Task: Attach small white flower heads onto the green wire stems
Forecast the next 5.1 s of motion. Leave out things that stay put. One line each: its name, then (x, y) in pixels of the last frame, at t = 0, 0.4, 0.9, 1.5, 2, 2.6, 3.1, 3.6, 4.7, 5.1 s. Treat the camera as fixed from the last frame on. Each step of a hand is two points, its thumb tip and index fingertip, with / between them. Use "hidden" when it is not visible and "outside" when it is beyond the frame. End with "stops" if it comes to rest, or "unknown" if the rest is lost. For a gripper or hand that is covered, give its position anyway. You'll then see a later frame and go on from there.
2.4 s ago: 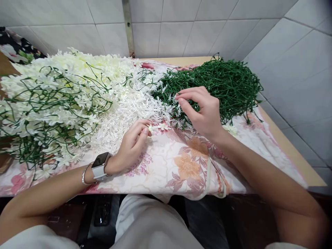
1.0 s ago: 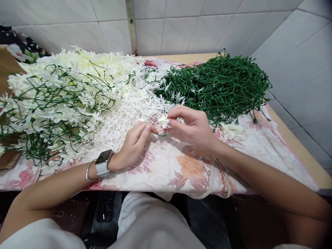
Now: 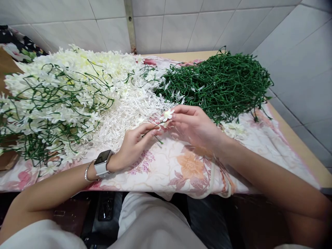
small white flower head: (168, 116) (166, 119) (165, 122) (163, 133) (169, 126) (165, 141) (164, 141) (163, 142) (163, 146) (162, 146)
forked green wire stem: (157, 137) (152, 135) (157, 138) (161, 144) (169, 134) (162, 136) (162, 136) stops
left hand: (156, 132)/(159, 128) (151, 126)/(158, 129) (155, 130)/(161, 131) (163, 141)/(166, 139) (161, 140)/(163, 137) (160, 144)/(161, 146) stops
right hand: (170, 117)/(169, 117) (169, 118)/(171, 120) (168, 122)/(170, 124) (167, 132)/(166, 135) (172, 125)/(176, 127) (172, 139)/(172, 143) (165, 139)/(165, 142) (168, 141)/(168, 144) stops

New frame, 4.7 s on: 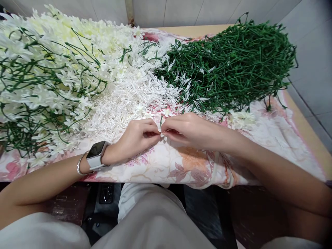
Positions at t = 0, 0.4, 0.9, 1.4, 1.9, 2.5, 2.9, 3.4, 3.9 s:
small white flower head: (163, 136) (162, 137) (162, 136) (162, 137) (161, 138) (160, 137) (166, 132) (166, 142) (179, 148)
forked green wire stem: (161, 123) (160, 123) (159, 123) (159, 124) (159, 123) (159, 123) (161, 124) (161, 124) (164, 139)
right hand: (167, 131)/(168, 136) (169, 132)/(166, 135) (170, 132)/(167, 136) (168, 133)/(167, 137) (168, 134)/(166, 137) (168, 133)/(165, 137) (172, 118)/(172, 124) (174, 128)/(175, 134) (169, 126)/(170, 127)

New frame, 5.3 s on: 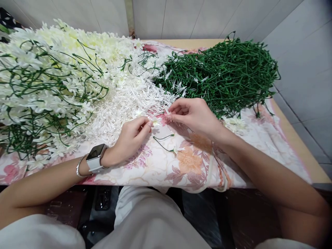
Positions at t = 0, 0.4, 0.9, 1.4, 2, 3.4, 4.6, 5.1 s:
left hand: (152, 124)/(150, 133) (151, 124)/(149, 132) (153, 125)/(150, 135) (154, 127)/(151, 136) (154, 128)/(153, 135) (152, 128)/(151, 134) (153, 130)/(153, 135) (152, 123)/(155, 128)
right hand: (167, 117)/(169, 115) (169, 116)/(172, 114) (165, 123)/(165, 124) (164, 127)/(164, 132) (165, 126)/(166, 131) (171, 110)/(172, 115) (165, 127)/(163, 130) (164, 123)/(166, 123)

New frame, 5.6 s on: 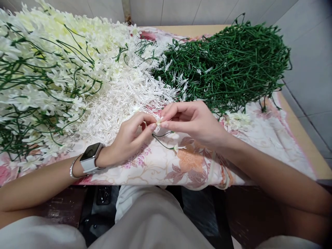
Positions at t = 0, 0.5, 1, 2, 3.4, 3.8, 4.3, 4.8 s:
small white flower head: (176, 148) (176, 148) (176, 148) (176, 148) (176, 148) (176, 148) (176, 148) (167, 146)
forked green wire stem: (158, 139) (158, 139) (158, 139) (158, 139) (158, 139) (158, 139) (162, 139) (158, 129)
small white flower head: (159, 121) (157, 122) (157, 121) (157, 122) (157, 120) (156, 121) (167, 110) (172, 105)
left hand: (154, 128)/(156, 126) (153, 122)/(153, 123) (154, 124)/(154, 125) (153, 124)/(154, 124) (152, 125)/(153, 124) (152, 126)/(153, 126) (162, 139)/(165, 133) (156, 128)/(159, 120)
right hand: (161, 126)/(164, 125) (161, 124)/(161, 121) (163, 120)/(159, 121) (165, 121)/(160, 126) (161, 124)/(160, 124) (164, 121)/(160, 126) (170, 113)/(172, 115) (173, 106)/(178, 108)

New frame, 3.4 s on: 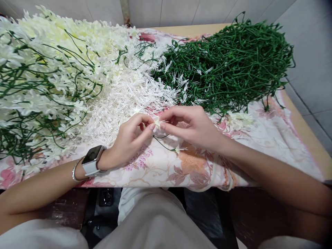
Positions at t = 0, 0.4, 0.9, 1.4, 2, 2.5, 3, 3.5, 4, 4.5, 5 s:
small white flower head: (177, 149) (177, 149) (177, 149) (169, 148) (155, 153) (161, 150) (160, 151) (167, 157) (167, 156) (167, 154) (167, 149)
forked green wire stem: (159, 140) (159, 140) (164, 141) (160, 131) (156, 142) (162, 138) (160, 139) (170, 141) (171, 147) (159, 133) (163, 137)
small white flower head: (158, 122) (157, 123) (167, 113) (173, 107) (162, 133) (166, 124) (165, 131) (162, 129) (159, 136) (161, 124) (160, 132)
left hand: (153, 127)/(154, 126) (153, 128)/(154, 128) (163, 141)/(166, 134) (157, 130)/(160, 122) (158, 136)/(160, 134) (160, 130)/(160, 138) (162, 133)/(157, 144) (160, 134)/(163, 131) (157, 137)/(158, 138) (157, 153)/(156, 147) (159, 141)/(160, 143)
right hand: (162, 126)/(161, 126) (165, 123)/(161, 128) (170, 115)/(173, 117) (173, 108)/(179, 110) (167, 133)/(167, 134) (170, 124)/(173, 128) (170, 129)/(171, 133) (169, 129)/(166, 129) (165, 134)/(163, 137) (163, 126)/(164, 126) (162, 131)/(162, 133)

